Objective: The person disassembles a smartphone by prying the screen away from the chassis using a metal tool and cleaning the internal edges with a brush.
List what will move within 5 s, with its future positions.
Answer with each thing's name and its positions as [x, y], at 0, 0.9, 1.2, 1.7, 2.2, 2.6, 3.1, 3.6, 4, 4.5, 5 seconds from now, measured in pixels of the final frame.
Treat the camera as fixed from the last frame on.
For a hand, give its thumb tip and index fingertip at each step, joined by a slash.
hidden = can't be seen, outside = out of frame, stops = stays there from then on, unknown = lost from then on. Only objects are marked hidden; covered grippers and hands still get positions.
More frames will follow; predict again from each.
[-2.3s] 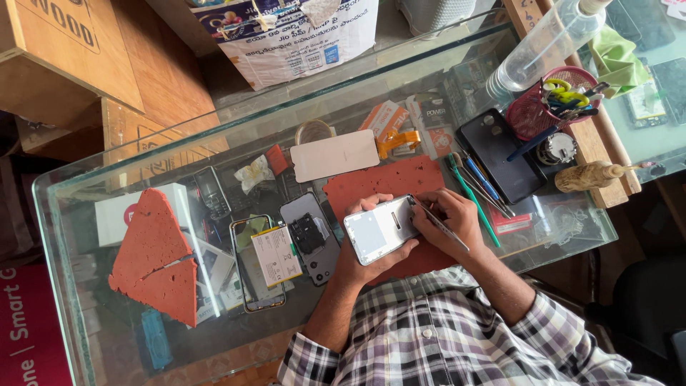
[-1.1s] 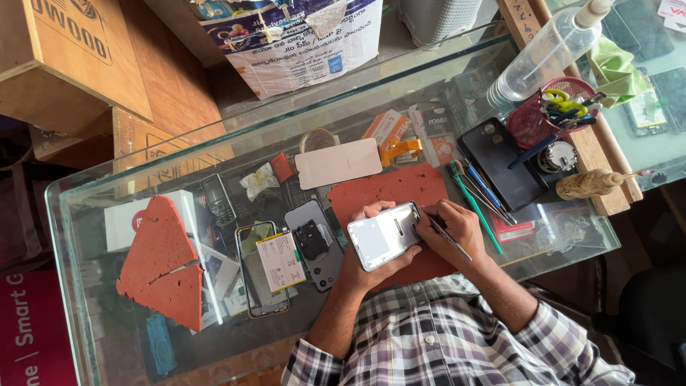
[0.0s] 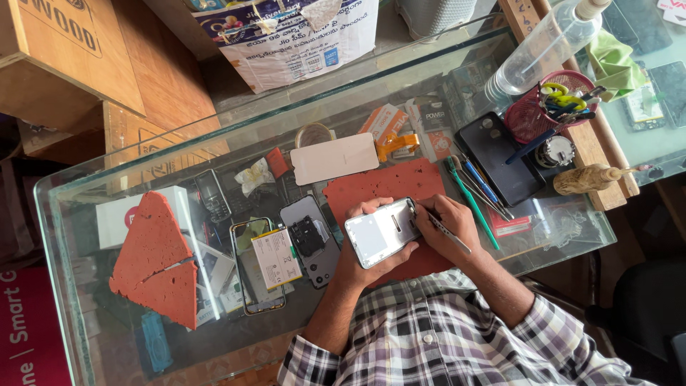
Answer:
metal tweezers: [446, 231] [443, 232] [442, 234] [447, 233] [443, 229] [441, 232] [439, 233] [440, 233] [440, 237] [452, 207] [456, 184]
left hand: [416, 248]/[388, 207] [414, 246]/[381, 203] [413, 245]/[380, 202] [413, 247]/[386, 207] [415, 246]/[381, 204] [413, 246]/[384, 206] [414, 248]/[387, 206] [417, 247]/[380, 211] [420, 246]/[382, 213] [418, 247]/[378, 208] [415, 250]/[374, 204]
right hand: [417, 211]/[422, 207] [418, 211]/[426, 211] [416, 212]/[425, 212] [418, 209]/[424, 208] [415, 209]/[423, 208] [415, 211]/[422, 208] [415, 214]/[421, 210] [417, 212]/[423, 209] [419, 214]/[429, 212] [451, 195]/[441, 175] [478, 217]/[494, 212]

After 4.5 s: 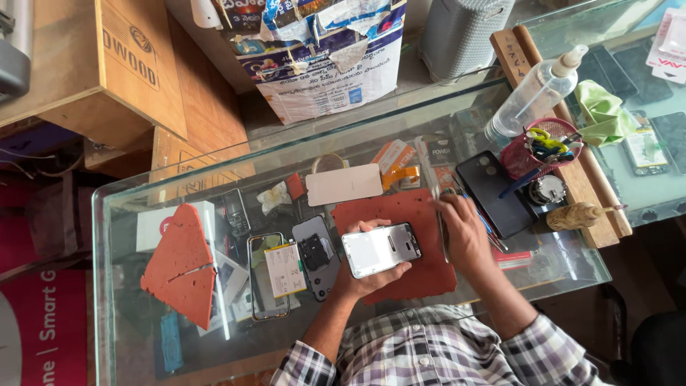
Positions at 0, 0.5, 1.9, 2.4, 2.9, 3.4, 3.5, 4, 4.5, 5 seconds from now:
silver smartphone chassis: [382, 250] [378, 249] [378, 250] [376, 248] [376, 245] [372, 242] [371, 239] [369, 238] [377, 231] [391, 236]
metal tweezers: [443, 234] [446, 212] stops
green toothbrush: [467, 232] [468, 232] [438, 256] [445, 278] [435, 260] [439, 269] [439, 270] [439, 268] [439, 258] [419, 242]
grey phone back cover: [316, 258] [316, 258] [316, 258] [316, 258] [316, 258] [316, 258] [316, 258] [316, 258] [316, 258] [308, 239]
left hand: [407, 267]/[371, 227] [403, 270]/[367, 223] [402, 267]/[370, 224] [399, 267]/[371, 219] [401, 265]/[370, 220] [388, 277]/[362, 214] [364, 275]/[352, 214] [312, 229]/[340, 210] [357, 235]/[349, 214] [337, 231]/[338, 224]
right hand: [441, 222]/[432, 202] [467, 245]/[484, 242] [452, 290]/[439, 245] [463, 311]/[445, 266] [444, 292]/[436, 249] [450, 301]/[440, 257] [449, 301]/[440, 257] [450, 298]/[440, 255] [438, 287]/[451, 243] [416, 268]/[425, 234]

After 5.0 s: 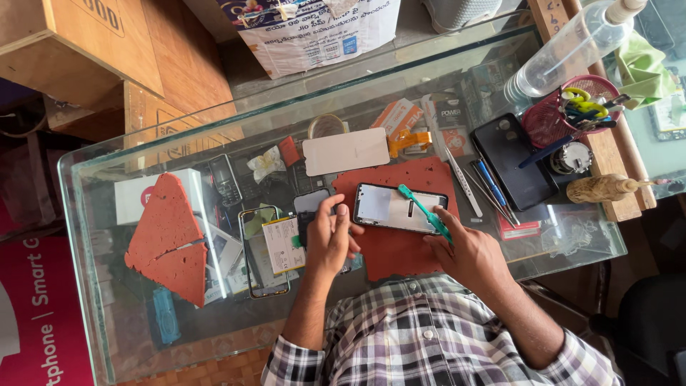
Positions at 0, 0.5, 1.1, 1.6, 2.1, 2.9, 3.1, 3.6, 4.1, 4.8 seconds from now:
silver smartphone chassis: [401, 209] [401, 209] [401, 207] [388, 233] [391, 235] [390, 230] [390, 228] [379, 209] [380, 210] [367, 185]
green toothbrush: [429, 214] [432, 213] [437, 212] [429, 213] [407, 218] [418, 251] [443, 292] [419, 281] [449, 241] [468, 190]
grey phone back cover: [311, 214] [283, 222] [289, 239] stops
black motherboard cover: [305, 227] [263, 238] [270, 235] stops
white and yellow phone battery: [284, 244] [249, 253] stops
hollow black phone frame: [264, 252] [237, 260] stops
left hand: [344, 207]/[343, 198] [304, 212]/[304, 212] [381, 207]/[353, 201] [380, 203]/[378, 201] [380, 204]/[379, 199] [379, 199]/[377, 194] [379, 199]/[377, 197] [359, 193]/[354, 186] [361, 194]/[355, 185] [367, 212]/[338, 196]
right hand: [429, 243]/[438, 208] [429, 244]/[439, 210] [435, 233]/[449, 200] [437, 229]/[430, 192] [426, 237]/[410, 203] [449, 273]/[431, 231] [480, 319]/[455, 277] [445, 317]/[440, 303] [460, 283]/[453, 239] [510, 213]/[530, 190]

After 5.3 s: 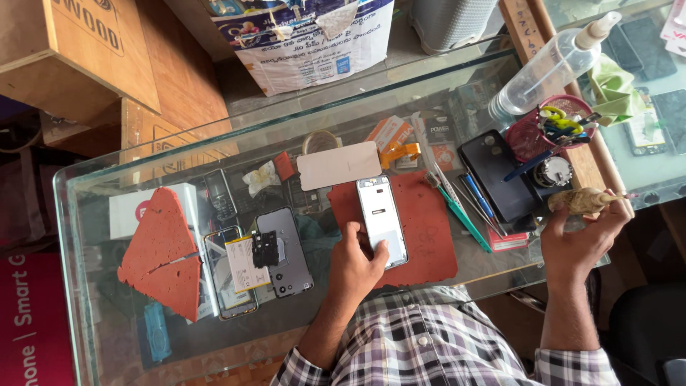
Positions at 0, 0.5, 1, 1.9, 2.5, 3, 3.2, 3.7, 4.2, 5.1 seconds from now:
tan needle-tip squeeze bottle: [579, 200] [438, 229] [429, 222] [428, 226] [429, 226] [428, 224] [427, 225] [428, 226] [433, 238] [443, 263]
left hand: [385, 242]/[368, 231] [383, 248]/[357, 211] stops
right hand: [559, 208]/[600, 201] [432, 239]/[440, 211] [422, 229]/[429, 202] [422, 236]/[429, 208] [423, 236]/[431, 208] [421, 234]/[429, 208] [421, 234]/[429, 207] [421, 236]/[429, 209] [428, 247]/[434, 221] [438, 273]/[441, 243]

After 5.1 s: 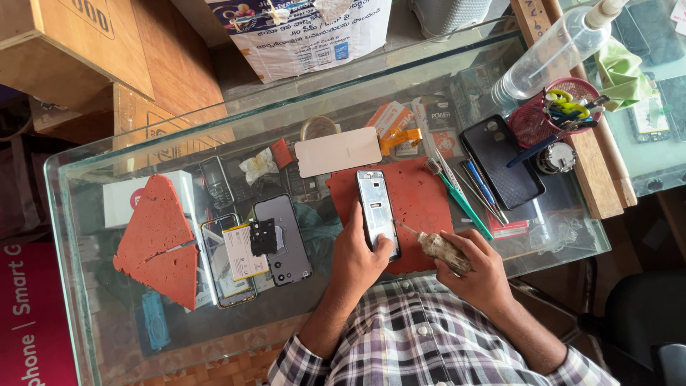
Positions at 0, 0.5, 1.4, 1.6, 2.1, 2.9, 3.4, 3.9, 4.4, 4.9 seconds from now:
silver smartphone chassis: [377, 216] [377, 215] [377, 213] [376, 214] [376, 215] [385, 225] [391, 222] stops
metal tweezers: [452, 180] [452, 180] [452, 180] [452, 180] [452, 180] [452, 180] [452, 180] [470, 173] [483, 167] [432, 207]
tan needle-tip squeeze bottle: [444, 252] [451, 265] [457, 284] [457, 283] [461, 281] [579, 194] stops
left hand: [383, 237]/[360, 196] [383, 236]/[360, 197] [381, 236]/[359, 197] [381, 236]/[358, 197] [379, 236]/[358, 198] [389, 210]/[361, 173] [389, 213]/[371, 168] [386, 213]/[371, 169] [385, 214]/[371, 169] [392, 217]/[371, 168]
right hand: [439, 262]/[443, 232] [446, 277]/[447, 245] [453, 297]/[450, 265] [455, 296]/[451, 264] [459, 293]/[456, 262] [564, 200]/[618, 184] [462, 175]/[464, 166] [460, 162]/[467, 158] [454, 182]/[454, 165] [417, 194]/[415, 180]

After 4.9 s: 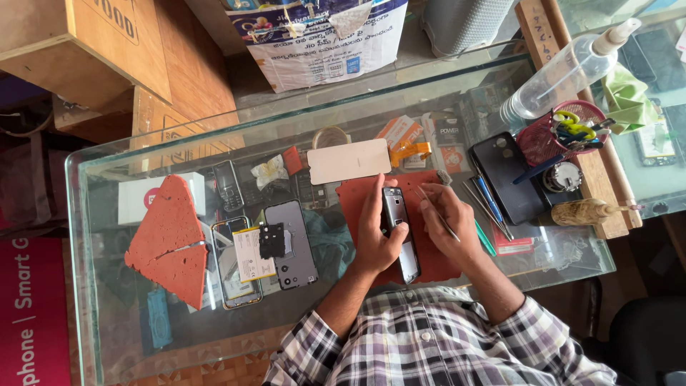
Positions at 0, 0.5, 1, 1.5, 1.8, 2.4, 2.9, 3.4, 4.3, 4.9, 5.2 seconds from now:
metal tweezers: [441, 217] [430, 218] [435, 225] [438, 231] [442, 226] [441, 225] [440, 226] [435, 227] [432, 240] [436, 236] [440, 236]
right hand: [424, 204]/[423, 190] [416, 213]/[415, 196] [419, 215]/[422, 206] [418, 215]/[420, 205] [419, 213]/[422, 201] [419, 211]/[420, 200] [417, 211]/[418, 202] [416, 211]/[416, 201] [417, 229]/[412, 214] [418, 222]/[420, 212] [422, 225]/[425, 216]

